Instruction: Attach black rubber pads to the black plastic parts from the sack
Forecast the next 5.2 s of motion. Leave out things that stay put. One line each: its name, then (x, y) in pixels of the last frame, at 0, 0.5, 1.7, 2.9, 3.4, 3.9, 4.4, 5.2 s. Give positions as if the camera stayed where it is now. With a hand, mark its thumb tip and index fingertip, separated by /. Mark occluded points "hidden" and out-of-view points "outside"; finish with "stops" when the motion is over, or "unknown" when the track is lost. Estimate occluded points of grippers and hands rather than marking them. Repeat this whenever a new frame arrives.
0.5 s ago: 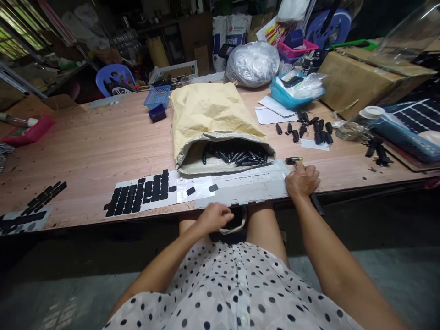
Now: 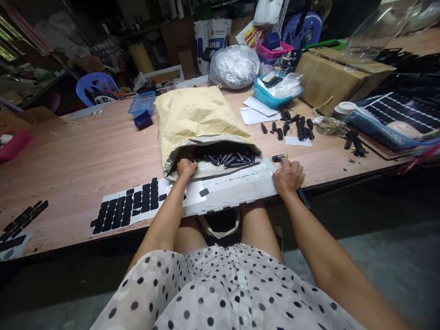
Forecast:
small hammer: (280, 160) (280, 160) (281, 160) (280, 159) (263, 166) (227, 186) (235, 179) (225, 186)
left hand: (194, 166)/(193, 167) (219, 190)/(220, 186) (217, 188)/(221, 184) (219, 186)/(216, 182) (221, 189)/(222, 186) stops
right hand: (281, 168)/(280, 161) (281, 168)/(280, 161) (282, 168)/(281, 160) (281, 168)/(279, 160) (264, 176)/(260, 166) (233, 193)/(224, 185) (240, 186)/(233, 179) (233, 192)/(222, 185)

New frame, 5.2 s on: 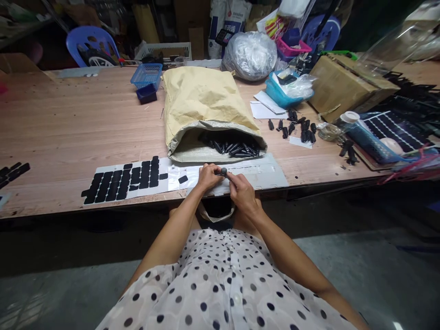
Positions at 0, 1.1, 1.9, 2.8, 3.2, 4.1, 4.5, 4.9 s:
small hammer: (225, 174) (260, 164) (240, 166) (279, 156) stops
left hand: (222, 178)/(223, 175) (224, 176)/(223, 175) (225, 178)/(226, 175) (215, 210)/(221, 207) (222, 195)/(227, 193) unknown
right hand: (232, 180)/(223, 172) (261, 173)/(257, 165) (243, 177)/(235, 167) (278, 165)/(277, 158) stops

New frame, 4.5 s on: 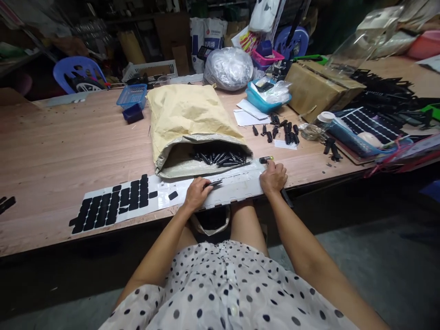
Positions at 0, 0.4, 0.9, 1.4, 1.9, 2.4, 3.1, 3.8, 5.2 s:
small hammer: (267, 161) (267, 161) (258, 164) (232, 175) (231, 176) (220, 181) (222, 182) (272, 163) (269, 162)
left hand: (209, 187)/(211, 185) (212, 189)/(212, 183) (213, 187)/(214, 183) (212, 186)/(213, 182) (214, 186)/(213, 182) (214, 186)/(215, 184) (214, 186)/(215, 183) (213, 185)/(214, 183) (216, 222)/(217, 220)
right hand: (268, 170)/(266, 163) (268, 169)/(266, 162) (257, 173)/(256, 164) (233, 183)/(230, 176) (232, 184)/(229, 177) (225, 188)/(217, 180) (227, 188)/(219, 181) (273, 169)/(270, 162) (270, 170)/(269, 164)

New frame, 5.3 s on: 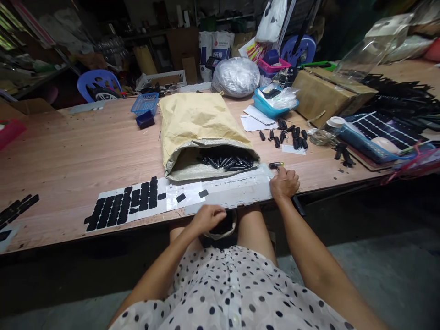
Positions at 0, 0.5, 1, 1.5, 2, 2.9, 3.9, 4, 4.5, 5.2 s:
small hammer: (277, 167) (275, 168) (276, 167) (276, 168) (277, 167) (277, 167) (232, 181) (228, 183) stops
black plastic part: hidden hidden (214, 179) (216, 188) (216, 187) (217, 187) (222, 188) stops
left hand: (222, 212)/(224, 211) (207, 165)/(214, 162) (214, 182)/(214, 180) (216, 190)/(217, 186) (214, 189)/(217, 185) (216, 190)/(218, 186) (219, 191)/(222, 188) stops
right hand: (278, 175)/(277, 169) (277, 176)/(276, 170) (276, 175)/(275, 169) (277, 175)/(275, 168) (278, 175)/(276, 168) (279, 175)/(277, 169) (237, 189)/(231, 182) (234, 191)/(227, 184) stops

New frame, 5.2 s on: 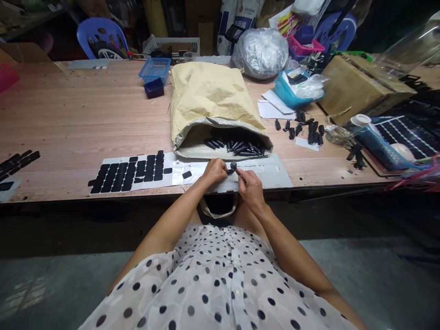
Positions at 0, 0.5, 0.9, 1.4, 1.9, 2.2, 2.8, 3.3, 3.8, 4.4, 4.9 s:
small hammer: (234, 168) (240, 166) (241, 169) (239, 166) (236, 168) (234, 172) (246, 164) (249, 170) stops
left hand: (223, 175)/(226, 174) (222, 174)/(226, 175) (222, 173)/(226, 171) (222, 173)/(227, 170) (225, 171)/(227, 170) (225, 171)/(228, 171) (224, 170)/(227, 170) (223, 168)/(225, 169) (223, 165)/(224, 169) (221, 170)/(223, 168) (220, 168)/(223, 168)
right hand: (240, 175)/(232, 168) (242, 176)/(235, 168) (243, 177)/(238, 170) (242, 176)/(235, 168) (241, 176)/(234, 168) (240, 177)/(232, 169) (247, 175)/(241, 167) (250, 179)/(245, 172) stops

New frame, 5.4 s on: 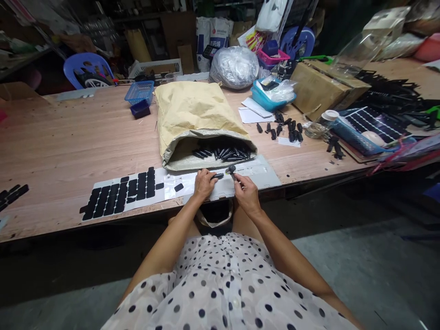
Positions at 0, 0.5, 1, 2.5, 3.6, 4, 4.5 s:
small hammer: (232, 172) (226, 171) (273, 162) (273, 160) (227, 174) (225, 175) (249, 162)
black plastic part: (217, 176) (218, 176) (220, 188) hidden hidden hidden hidden
left hand: (215, 178)/(218, 174) (216, 178)/(219, 177) (219, 192)/(221, 194) (218, 180)/(219, 178) stops
right hand: (235, 181)/(229, 174) (231, 179)/(224, 173) (275, 170)/(272, 163) (274, 167)/(273, 161) (231, 182)/(224, 175) (230, 184)/(224, 176) (253, 172)/(250, 164)

